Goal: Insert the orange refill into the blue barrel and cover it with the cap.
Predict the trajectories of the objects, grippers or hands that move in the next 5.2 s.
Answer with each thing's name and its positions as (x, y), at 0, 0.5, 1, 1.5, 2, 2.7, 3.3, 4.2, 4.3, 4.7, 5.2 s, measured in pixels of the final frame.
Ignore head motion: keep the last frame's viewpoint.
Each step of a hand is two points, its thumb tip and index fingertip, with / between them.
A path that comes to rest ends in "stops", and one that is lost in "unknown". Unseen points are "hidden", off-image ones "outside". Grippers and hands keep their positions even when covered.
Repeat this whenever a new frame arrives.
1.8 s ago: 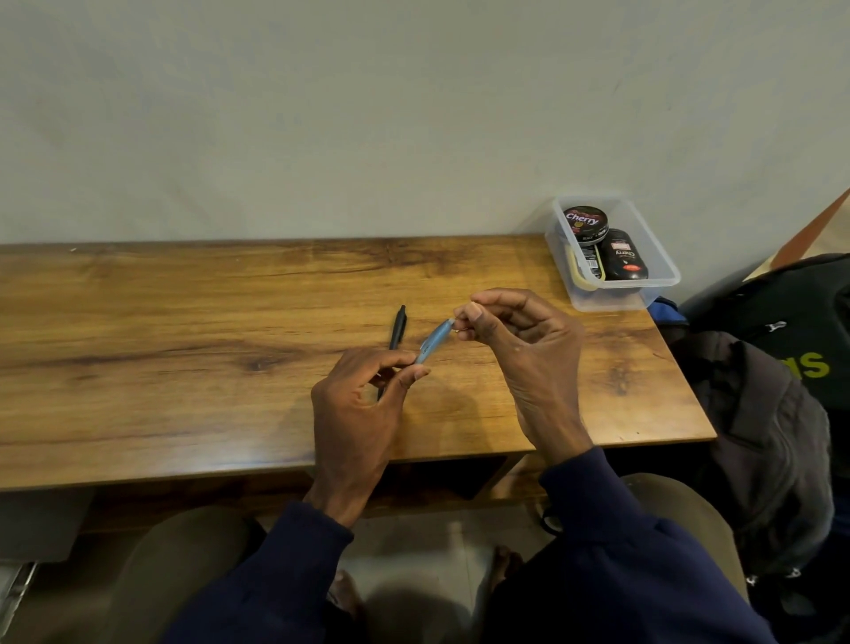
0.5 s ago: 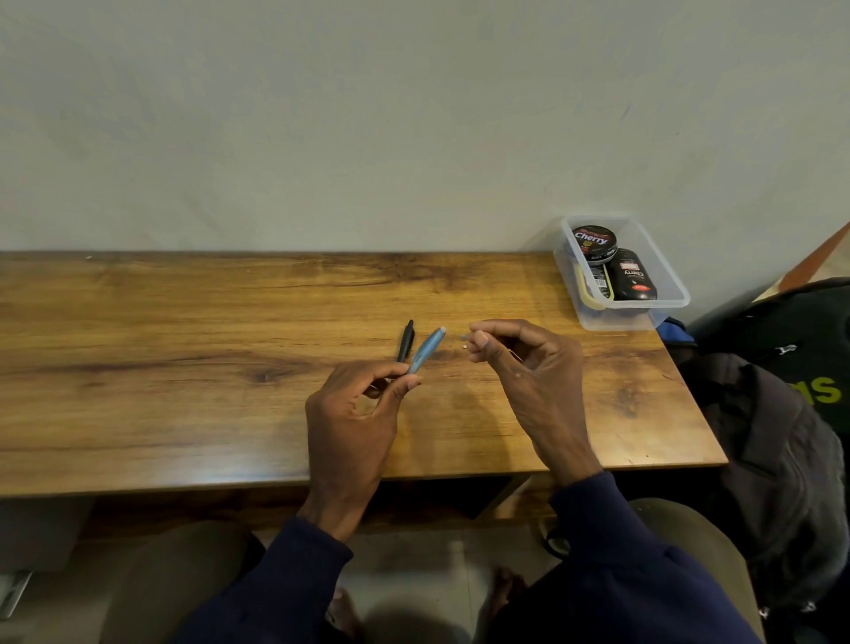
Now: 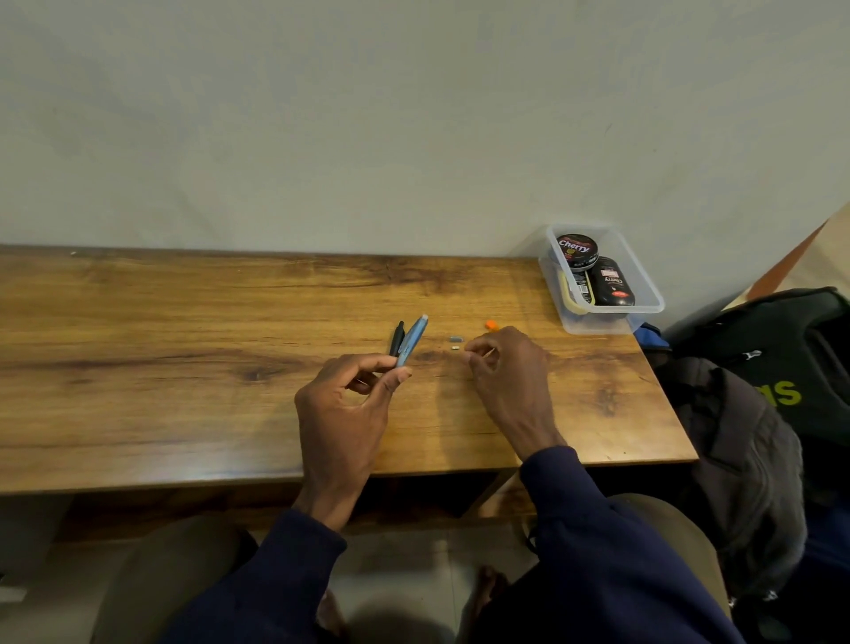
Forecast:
blue mechanical pencil: (401, 359) (401, 363) (410, 371) (413, 370) (412, 369) (414, 371) (412, 373) (406, 373) (409, 370) (402, 365) (396, 361)
small white pencil eraser: (456, 347) (453, 342) (450, 337) (451, 339) (450, 337) (454, 339) (455, 342) (446, 346) (449, 341) (436, 330) (429, 326)
left hand: (403, 373)/(392, 357) (403, 376)/(391, 359) (415, 384)/(403, 365) (413, 384)/(403, 366) (413, 385)/(403, 365) (414, 387)/(404, 367) (412, 387)/(403, 369) (407, 387)/(398, 370) (409, 385)/(400, 369) (405, 381)/(394, 364) (400, 373)/(388, 357)
right hand: (469, 352)/(467, 345) (456, 343)/(454, 342) (458, 341)/(458, 329) (456, 342)/(454, 332) (459, 340)/(456, 328) (462, 343)/(458, 331) (463, 343)/(458, 336) (457, 347)/(445, 337) (459, 343)/(449, 329) (465, 337)/(464, 322) (464, 340)/(457, 333)

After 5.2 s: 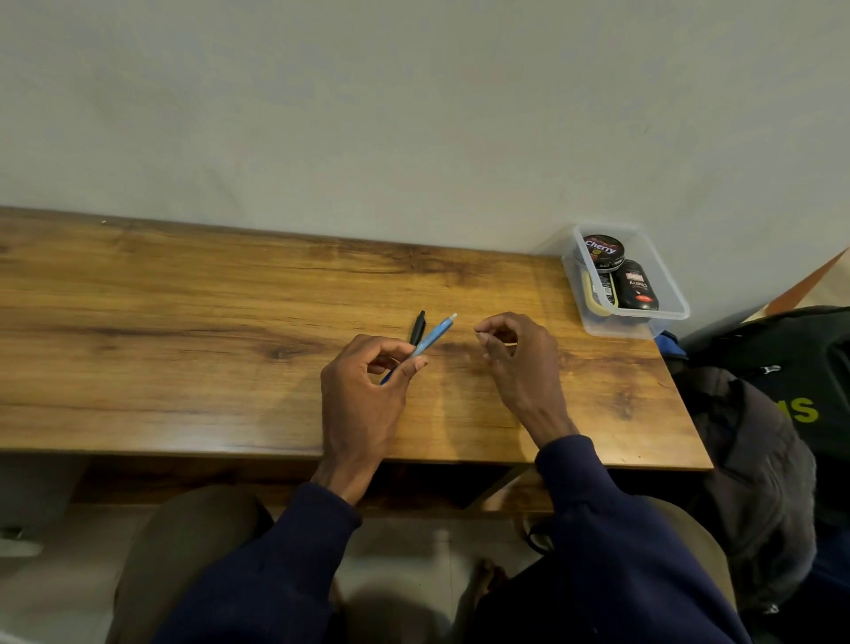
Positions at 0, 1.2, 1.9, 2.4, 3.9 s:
blue mechanical pencil: (418, 349) (436, 359) (440, 356) (445, 355) (477, 341)
small blue pencil cap: (478, 333) (482, 335) (483, 327) (489, 327) (530, 318)
left hand: (421, 361)/(410, 345) (432, 371)/(425, 352) (437, 367)/(430, 350) (441, 367)/(432, 350) (422, 365)/(420, 350)
right hand: (486, 334)/(478, 326) (487, 335)/(485, 324) (488, 334)/(486, 317) (482, 340)/(476, 327) (516, 326)/(530, 314)

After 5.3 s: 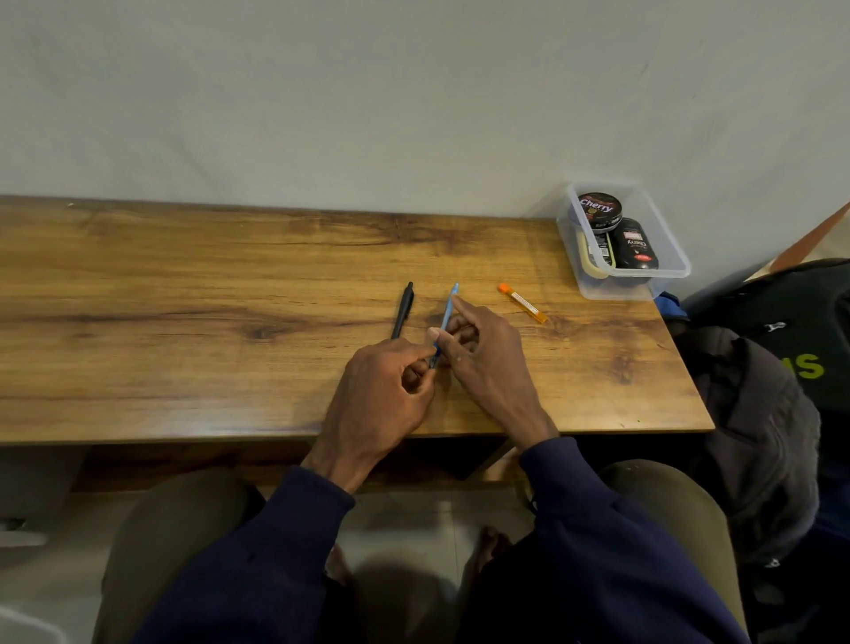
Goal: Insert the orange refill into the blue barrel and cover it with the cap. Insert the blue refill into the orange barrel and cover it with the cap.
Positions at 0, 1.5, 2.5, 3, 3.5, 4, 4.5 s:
orange lead refill tube: (526, 305) (503, 308) (458, 325) (462, 326) (463, 323) (418, 353) (401, 368)
orange tube cap: (505, 288) (484, 294) (429, 320) (429, 321) (416, 316) (365, 310) (358, 308)
left hand: (435, 372)/(441, 346) (404, 320)/(400, 306) (419, 323)/(417, 310) (419, 325)/(417, 313) (406, 319)/(410, 310) (373, 309)/(387, 308) (367, 311)/(383, 309)
right hand: (433, 330)/(449, 293) (503, 312)/(501, 306) (473, 328)/(464, 318) (472, 328)/(463, 320) (472, 326)/(461, 320) (423, 351)/(417, 345) (407, 363)/(402, 357)

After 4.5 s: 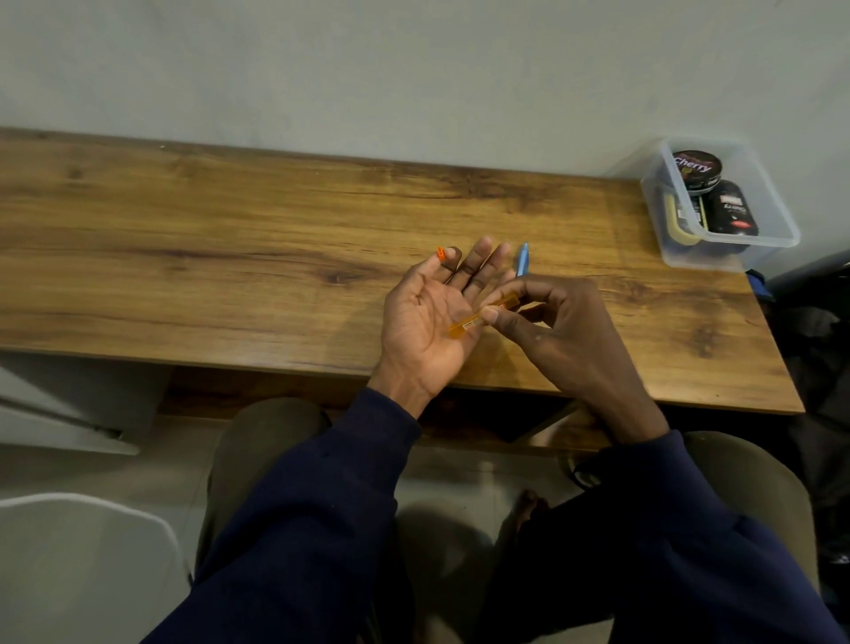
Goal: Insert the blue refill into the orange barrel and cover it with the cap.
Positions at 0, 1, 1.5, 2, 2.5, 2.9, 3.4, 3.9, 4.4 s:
orange lead refill tube: (481, 316) (490, 311) (497, 306) (494, 304) (493, 306) (502, 305) (505, 304) (488, 311) (474, 317)
right hand: (485, 312)/(481, 306) (494, 306)/(488, 301) (504, 298)/(497, 296) (497, 296)/(492, 293) (498, 300)/(493, 292) (507, 298)/(503, 290) (514, 297)/(507, 293) (497, 306)/(490, 303) (483, 313)/(478, 308)

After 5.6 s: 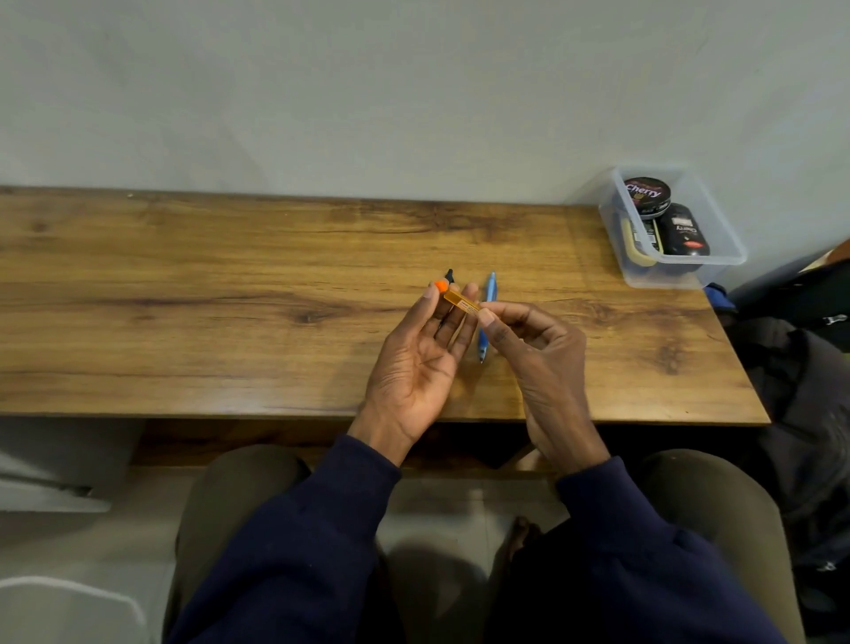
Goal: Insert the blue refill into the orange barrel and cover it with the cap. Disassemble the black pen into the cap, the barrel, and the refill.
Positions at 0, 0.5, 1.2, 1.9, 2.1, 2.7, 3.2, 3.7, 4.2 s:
orange lead refill tube: (471, 308) (477, 307) (489, 306) (505, 316) (550, 302) (609, 318) stops
orange tube cap: (442, 285) (446, 292) (461, 301) (478, 305) (524, 290) (584, 305) stops
left hand: (442, 298)/(450, 291) (443, 304)/(453, 294) (451, 309)/(458, 303) (470, 317)/(479, 308) (461, 306)/(476, 303) (431, 294)/(473, 296) (409, 288)/(474, 291) (390, 283)/(463, 280) (386, 281)/(457, 282)
right hand: (486, 319)/(485, 307) (493, 315)/(494, 305) (504, 306)/(503, 296) (514, 327)/(516, 301) (560, 311)/(560, 294) (610, 316)/(613, 310) (598, 306)/(606, 289) (445, 365)/(442, 349) (441, 366)/(442, 349)

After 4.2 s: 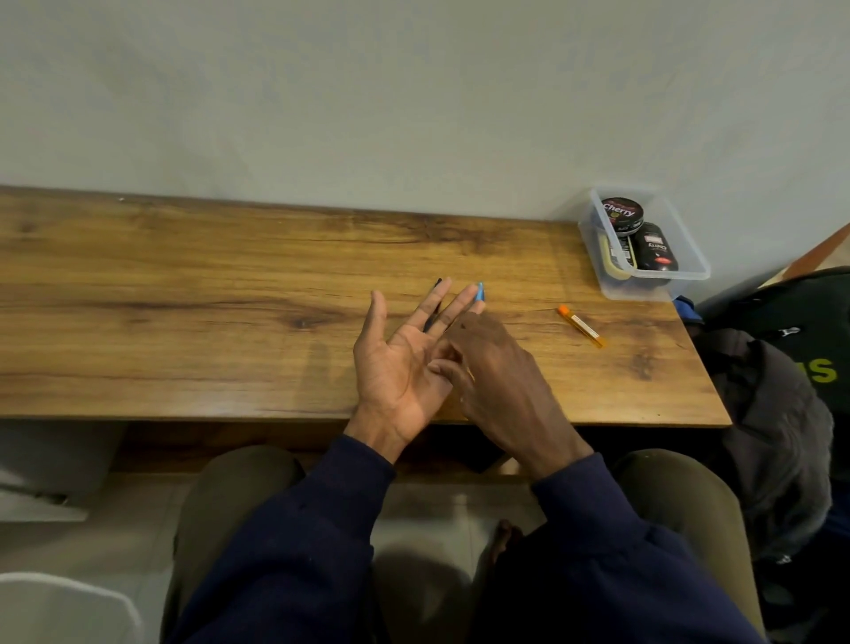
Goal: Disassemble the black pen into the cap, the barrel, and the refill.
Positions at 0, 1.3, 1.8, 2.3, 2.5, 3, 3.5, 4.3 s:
black mechanical pencil: (432, 319) (432, 319) (456, 306) (441, 331) (442, 345) (453, 343) (477, 342) (481, 345)
thin pencil lead: (429, 365) (494, 316) (493, 336) (494, 338) (497, 338) (519, 336) hidden hidden
left hand: (383, 289)/(449, 291) (423, 315)/(415, 294) (454, 309)/(434, 295) (435, 339)/(419, 324) (435, 349)/(423, 335) (444, 348)/(435, 335) (465, 351)/(457, 336) (473, 348)/(470, 328)
right hand: (433, 370)/(434, 354) (502, 321)/(497, 311) (497, 338)/(495, 326) (500, 339)/(499, 334) (503, 340)/(503, 333) (525, 330)/(528, 319) (501, 318)/(500, 312) (501, 321)/(496, 320)

